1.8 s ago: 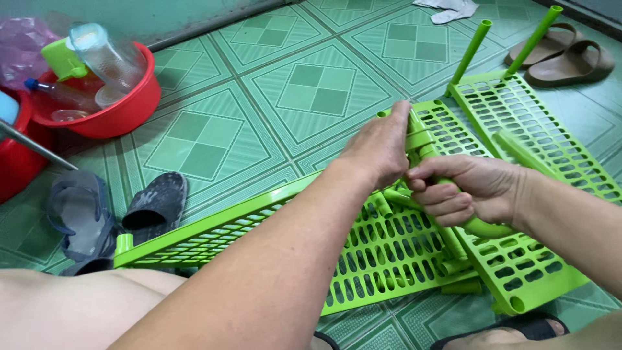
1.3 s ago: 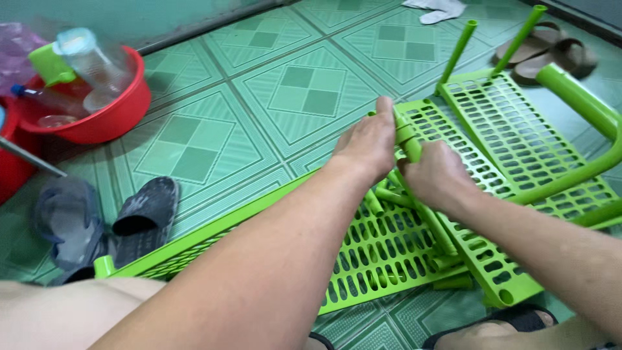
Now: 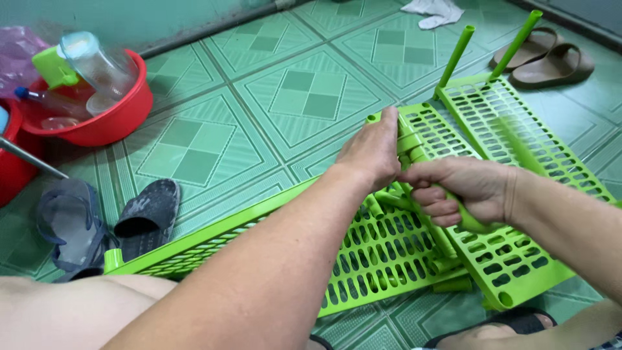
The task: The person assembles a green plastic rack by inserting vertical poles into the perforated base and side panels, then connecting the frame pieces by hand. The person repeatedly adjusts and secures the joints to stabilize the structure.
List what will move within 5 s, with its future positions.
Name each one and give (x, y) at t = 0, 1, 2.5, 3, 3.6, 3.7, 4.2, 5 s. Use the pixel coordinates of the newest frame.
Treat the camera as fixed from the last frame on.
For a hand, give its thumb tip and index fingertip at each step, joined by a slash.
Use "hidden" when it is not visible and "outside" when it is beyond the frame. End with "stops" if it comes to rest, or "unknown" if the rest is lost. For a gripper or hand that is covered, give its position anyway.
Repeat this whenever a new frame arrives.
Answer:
green perforated shelf panel: (233, 227) (232, 231) (226, 224) (224, 225) (221, 222) (223, 220) (235, 220) (287, 171)
green U-shaped tube: (535, 173) hidden (518, 215) hidden (504, 189) (507, 195) (553, 214) (553, 214)
left hand: (395, 166)/(389, 121) (387, 162)/(386, 123) (383, 157)/(383, 116) (380, 155)/(382, 115) (379, 155)/(380, 111) (381, 158)/(383, 114) (392, 167)/(392, 123) (446, 149)/(459, 98)
right hand: (403, 175)/(423, 181) (408, 176)/(416, 165) (403, 163)/(421, 175) (404, 182)/(419, 188) (471, 235)/(470, 217) (482, 242)/(477, 224) (429, 218)/(429, 208) (424, 167)/(429, 142)

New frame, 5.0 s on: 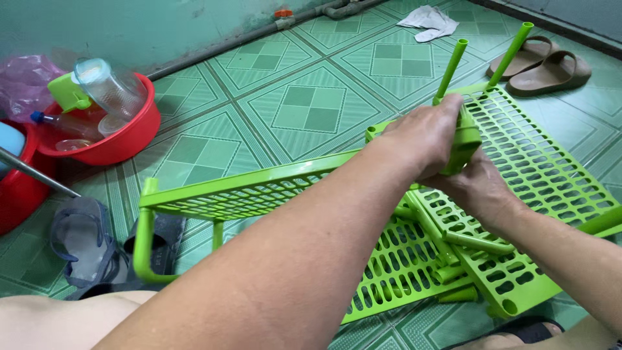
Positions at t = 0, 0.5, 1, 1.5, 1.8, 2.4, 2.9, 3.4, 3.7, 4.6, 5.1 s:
green perforated shelf panel: (287, 185) (371, 167) (404, 133) (406, 99) (373, 86) (368, 113) (382, 128) (370, 134) (364, 127) (363, 163) (363, 163)
green U-shaped tube: (160, 278) (167, 249) (283, 269) (361, 261) (398, 248) (437, 223) (439, 250) (444, 248) (421, 248) (441, 255) (440, 260)
left hand: (438, 160)/(449, 111) (441, 159)/(419, 63) (322, 177)/(305, 165) (364, 138)/(347, 139) (352, 118)/(343, 113) (380, 136)/(358, 152) (401, 170)/(382, 182) (390, 181)/(382, 194) (384, 181)/(378, 192) (421, 75)/(396, 86) (409, 73)/(380, 87)
right hand: (418, 178)/(422, 153) (471, 148)/(463, 125) (530, 91)/(533, 61) (432, 164)/(426, 168) (369, 205)/(369, 234) (409, 172)/(418, 193) (392, 238)/(409, 232) (397, 229)/(400, 218) (394, 218)/(408, 219) (403, 232)/(405, 219) (402, 241)/(404, 230)

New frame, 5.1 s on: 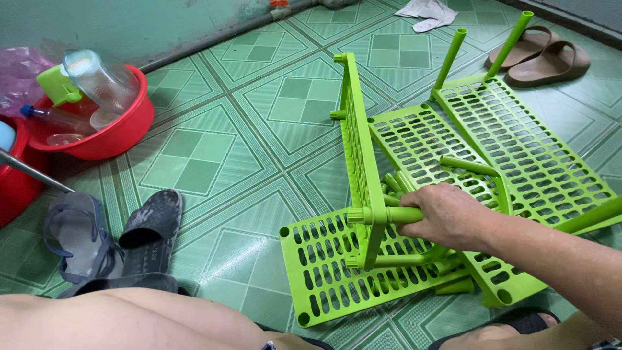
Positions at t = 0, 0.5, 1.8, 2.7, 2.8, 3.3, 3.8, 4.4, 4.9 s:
green perforated shelf panel: (360, 156) (360, 155) (364, 144) (366, 143) (365, 142) (364, 143) (368, 140) (364, 139) (362, 140)
green U-shaped tube: (437, 253) (438, 253) (422, 262) (439, 247) (438, 247) (424, 258) (419, 259) (407, 258) (425, 254)
left hand: (406, 62)/(377, 77) (404, 63)/(372, 79) (392, 185)/(368, 189) (384, 178)/(370, 199) (387, 173)/(373, 197) (380, 169)/(372, 193) (385, 188)/(374, 199) (379, 194)/(370, 200) (375, 187)/(367, 193)
right hand: (399, 234)/(401, 223) (400, 233)/(405, 227) (401, 229)/(402, 213) (392, 244)/(405, 238) (390, 244)/(401, 240) (384, 223)/(393, 218) (396, 233)/(418, 227) (393, 237)/(399, 220) (391, 227)/(410, 223)

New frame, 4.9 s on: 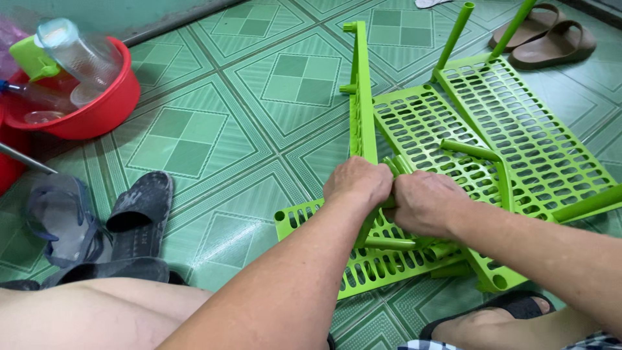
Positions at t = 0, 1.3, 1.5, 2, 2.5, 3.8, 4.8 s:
green perforated shelf panel: (363, 122) (351, 116) (349, 115) (350, 118) (342, 119) (363, 91) (388, 91)
green U-shaped tube: (424, 242) (427, 240) (426, 235) (411, 240) (420, 231) (440, 204) (426, 197)
left hand: (374, 172)/(366, 178) (365, 147)/(360, 184) (361, 143)/(356, 177) (382, 159)/(368, 173) (366, 167)/(360, 176) (378, 101)/(368, 124) (372, 151)/(393, 62)
right hand: (390, 214)/(410, 210) (393, 221)/(398, 214) (397, 212)/(402, 207) (394, 206)/(404, 200) (373, 203)/(395, 200) (381, 173)/(396, 176) (382, 137)/(404, 145)

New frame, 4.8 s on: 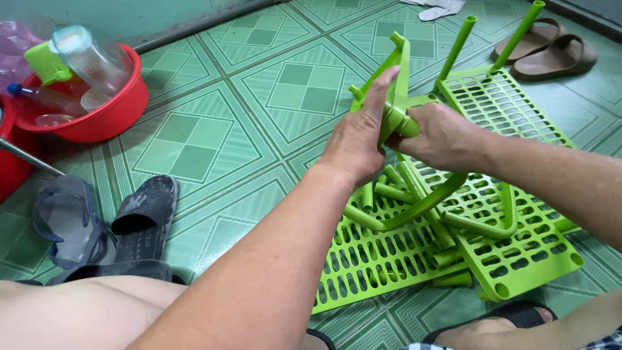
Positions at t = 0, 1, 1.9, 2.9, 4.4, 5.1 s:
green perforated shelf panel: (394, 97) (362, 133) (347, 116) (361, 129) (354, 125) (360, 118)
green U-shaped tube: (430, 201) (434, 244) (424, 233) (436, 241) (431, 243) (423, 244)
left hand: (377, 155)/(398, 69) (377, 172)/(366, 191) (383, 155)/(365, 164) (379, 163)/(370, 187) (377, 177)/(369, 178) (382, 163)/(371, 165)
right hand: (387, 142)/(408, 150) (379, 236)/(378, 232) (387, 198)/(407, 192) (385, 229)/(387, 221) (395, 206)/(402, 205) (393, 201)/(404, 186)

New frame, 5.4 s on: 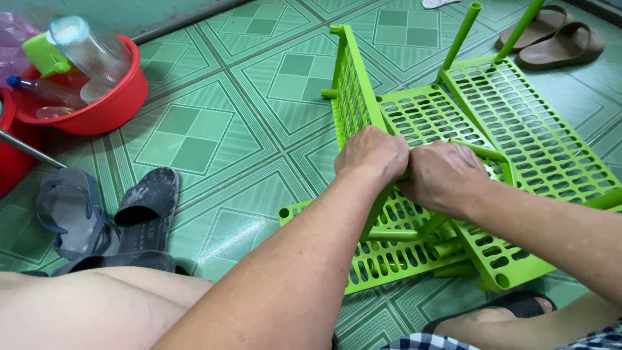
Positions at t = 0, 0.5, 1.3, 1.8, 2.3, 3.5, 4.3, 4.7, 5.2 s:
green perforated shelf panel: (354, 107) (353, 106) (357, 118) (363, 104) (365, 100) (401, 71) (457, 82) (465, 82) (464, 82)
green U-shaped tube: (432, 225) (426, 224) (432, 231) (443, 226) (444, 221) (487, 201) (505, 218) (507, 220) (512, 219)
left hand: (393, 140)/(383, 149) (388, 145)/(381, 154) (382, 148)/(374, 169) (402, 146)/(389, 152) (399, 141)/(385, 148) (435, 111)/(416, 125) (484, 126)/(451, 140) (482, 125)/(452, 136) (476, 125)/(446, 137)
right hand: (400, 185)/(422, 182) (386, 199)/(393, 195) (396, 200)/(410, 196) (398, 192)/(417, 186) (393, 190)/(406, 181) (452, 159)/(454, 151) (467, 179)/(478, 165) (468, 183)/(487, 177) (462, 180)/(479, 174)

